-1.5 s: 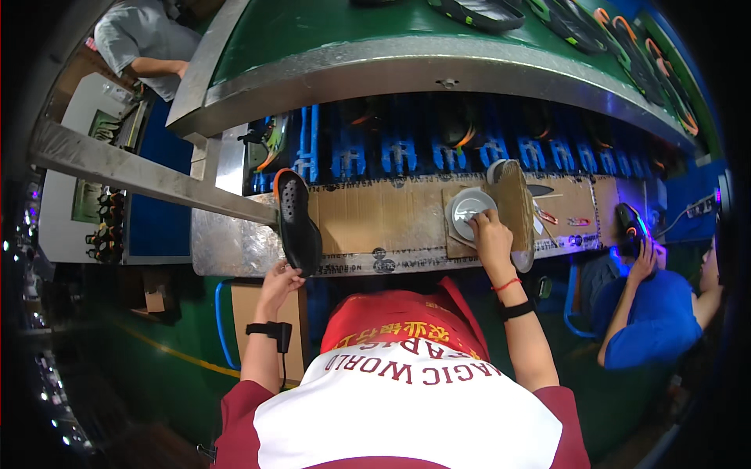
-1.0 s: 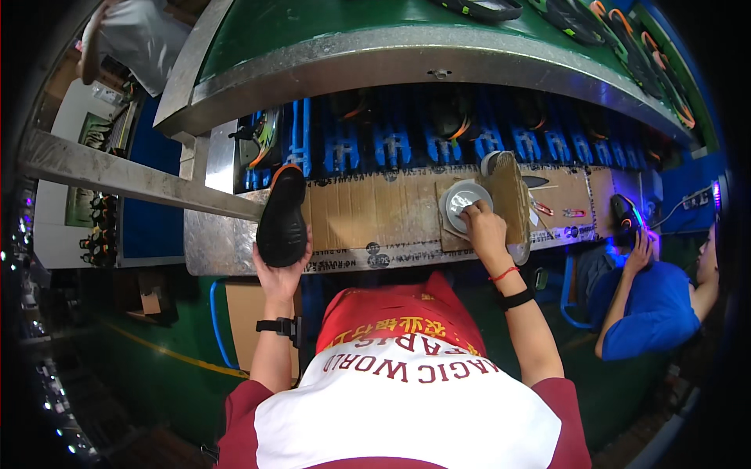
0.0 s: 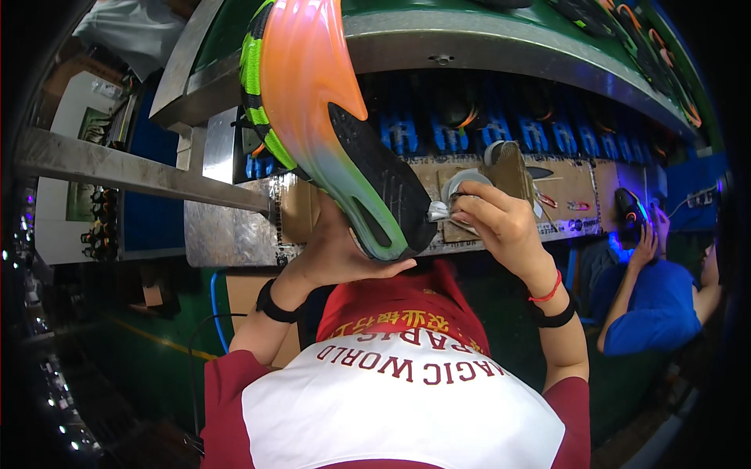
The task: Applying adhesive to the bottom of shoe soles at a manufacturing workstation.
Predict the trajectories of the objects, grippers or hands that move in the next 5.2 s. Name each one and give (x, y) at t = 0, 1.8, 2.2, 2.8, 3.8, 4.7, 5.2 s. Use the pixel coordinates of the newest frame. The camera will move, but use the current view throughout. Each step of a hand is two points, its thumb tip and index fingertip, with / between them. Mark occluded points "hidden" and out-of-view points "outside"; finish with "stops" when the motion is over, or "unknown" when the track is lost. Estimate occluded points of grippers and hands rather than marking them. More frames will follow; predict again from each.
black shoe sole with orange and green trim: (340, 147) (363, 154) (306, 248) (350, 291) (352, 291) (420, 58) (422, 25)
applicator stick with white cloth tip: (440, 211) (423, 182) (429, 214) (406, 223) (399, 243) (528, 195) (519, 198)
left hand: (399, 267)/(382, 192) (401, 277)/(333, 145) (320, 198)/(360, 171) (363, 227)/(345, 188) (317, 231)/(337, 183) (357, 87)/(427, 65) (375, 23)/(434, 7)
right hand: (460, 216)/(463, 204) (447, 187)/(454, 175) (457, 208)/(461, 201) (430, 223)/(434, 215) (425, 234)/(426, 222) (543, 203)/(541, 196) (533, 208)/(530, 198)

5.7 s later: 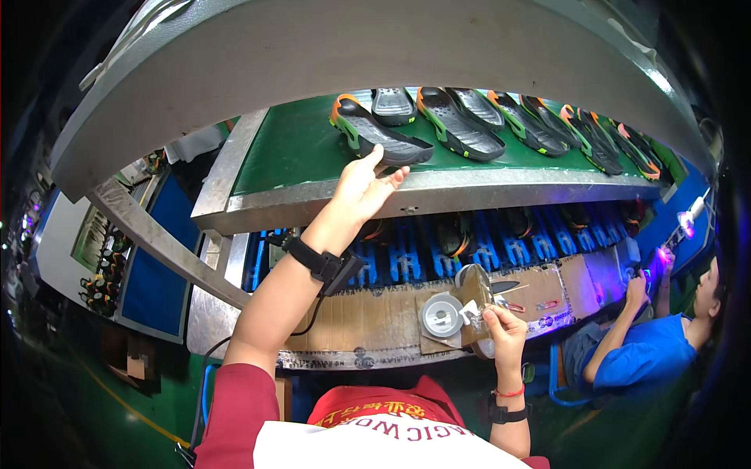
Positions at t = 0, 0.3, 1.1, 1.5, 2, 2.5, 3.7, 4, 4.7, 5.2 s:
black shoe sole with orange and green trim: (380, 135) (379, 133) (397, 135) stops
applicator stick with white cloth tip: (472, 312) (471, 310) (506, 308) stops
left hand: (381, 146)/(393, 149) (392, 146)/(400, 146) (345, 373)/(341, 372) (323, 398)/(321, 401) (337, 390)/(337, 392) (353, 391)/(348, 396) (429, 338)/(423, 341) (423, 335)/(417, 338) (397, 359)/(392, 361) (391, 362)/(387, 363)
right hand: (485, 314)/(484, 306) (484, 311)/(483, 304) (514, 314)/(517, 314) (499, 321)/(503, 322) (506, 322)/(512, 319) (529, 318)/(521, 330) (495, 378)/(502, 381) (495, 384)/(496, 387) (567, 309)/(568, 307) (563, 311)/(572, 302)

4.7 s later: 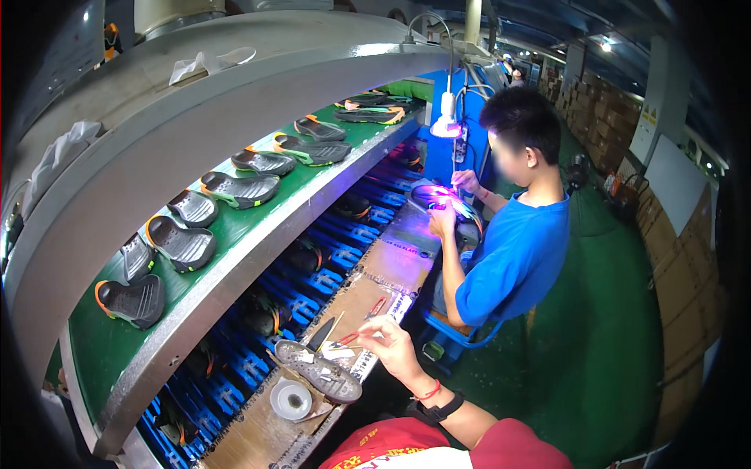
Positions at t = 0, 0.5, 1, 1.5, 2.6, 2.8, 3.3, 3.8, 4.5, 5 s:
left hand: (310, 447)/(310, 450) (309, 452)/(309, 454) (309, 452)/(308, 453) (310, 452)/(308, 453) outside outside outside outside (281, 457)/(279, 449) (283, 460)/(281, 452)
right hand: (364, 333)/(363, 331) (321, 370)/(318, 360) (303, 388)/(297, 378) (321, 398)/(312, 392) (334, 352)/(324, 346) (330, 361)/(317, 355) (299, 395)/(307, 367) (295, 399)/(299, 362) (286, 407)/(279, 374) (283, 417)/(272, 385)

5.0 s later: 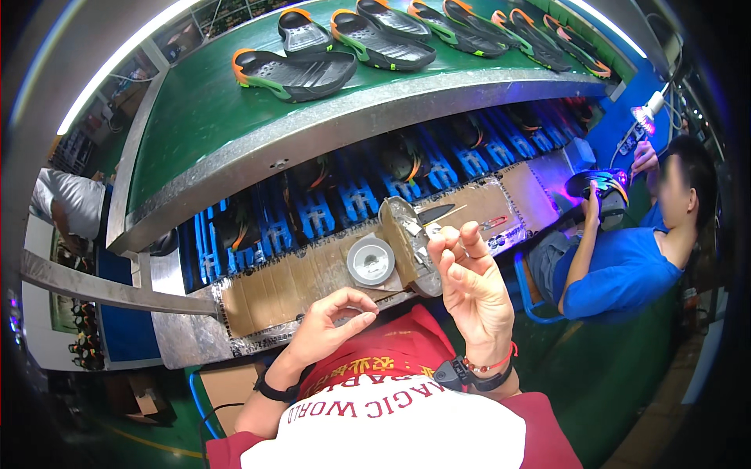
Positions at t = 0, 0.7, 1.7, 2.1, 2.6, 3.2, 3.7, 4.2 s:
left hand: (370, 318)/(372, 308) (360, 326)/(362, 317) (358, 330)/(361, 321) (360, 330)/(361, 322) (346, 327)/(346, 321) (344, 322)/(344, 321) (356, 321)/(357, 317) (367, 326)/(368, 321)
right hand: (453, 271)/(466, 227) outside (428, 254)/(413, 247) outside outside (454, 239)/(381, 250) (448, 281)/(408, 283) (483, 304)/(468, 323)

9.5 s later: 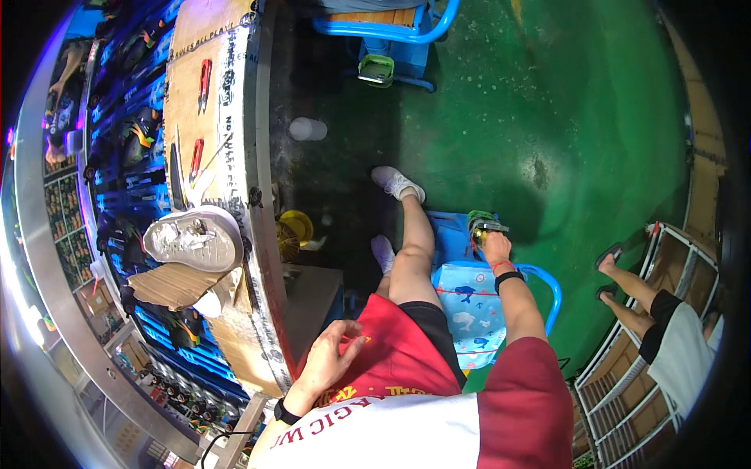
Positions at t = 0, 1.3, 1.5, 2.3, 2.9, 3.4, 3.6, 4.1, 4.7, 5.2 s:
left hand: (362, 340)/(359, 330) (304, 343)/(299, 329) (287, 338)/(283, 323) (290, 300)/(285, 288) outside (257, 458)/(259, 456) (279, 448)/(278, 446) (311, 456)/(311, 454) (304, 465)/(305, 462) (322, 462)/(320, 461)

